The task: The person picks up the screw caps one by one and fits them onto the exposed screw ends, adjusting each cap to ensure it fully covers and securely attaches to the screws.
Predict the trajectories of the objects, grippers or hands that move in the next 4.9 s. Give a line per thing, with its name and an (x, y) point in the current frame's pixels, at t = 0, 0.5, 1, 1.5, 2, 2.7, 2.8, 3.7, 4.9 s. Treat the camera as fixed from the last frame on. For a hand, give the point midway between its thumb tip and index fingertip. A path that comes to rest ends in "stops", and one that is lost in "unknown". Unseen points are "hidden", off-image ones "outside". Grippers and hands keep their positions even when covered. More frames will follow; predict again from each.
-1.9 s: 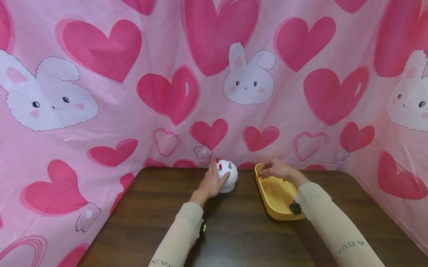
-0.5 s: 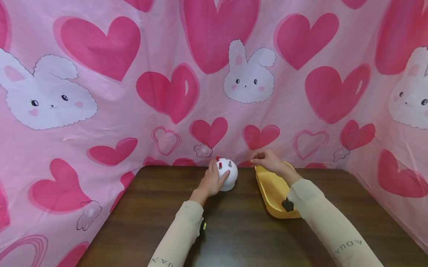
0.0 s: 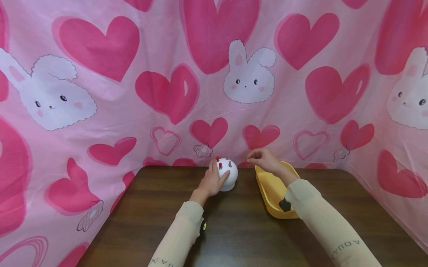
small red screw cap: (247, 163) (244, 162) (240, 160) (235, 157) (233, 155) (230, 155) (230, 155) (227, 156) (227, 157)
right hand: (247, 161) (243, 160) (239, 158) (235, 156) (233, 154) (231, 154) (230, 154) (228, 155) (230, 160)

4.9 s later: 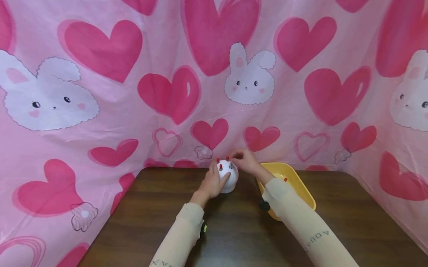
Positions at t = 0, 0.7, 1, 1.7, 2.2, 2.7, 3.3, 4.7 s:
right hand: (230, 161) (242, 162) (248, 165) (261, 168) (270, 168) (276, 168) (281, 176) unknown

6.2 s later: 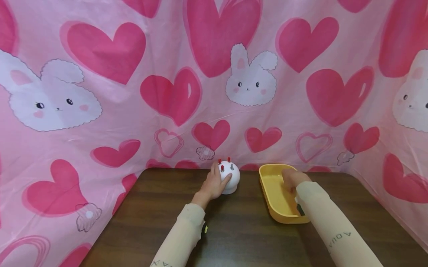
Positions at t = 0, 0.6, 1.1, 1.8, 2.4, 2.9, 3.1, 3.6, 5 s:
small red screw cap: hidden hidden hidden (278, 192) (271, 184) (268, 179) (266, 176) (262, 173) (241, 160)

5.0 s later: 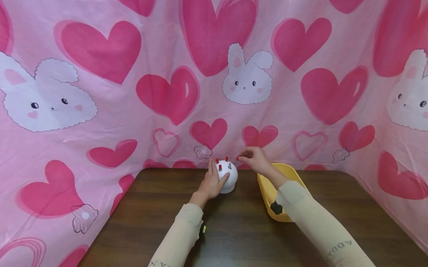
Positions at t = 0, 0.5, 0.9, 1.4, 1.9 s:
small red screw cap: (239, 159) (234, 160) (231, 162) (231, 164) hidden
right hand: (238, 158) (234, 160) (232, 161) (230, 163) unknown

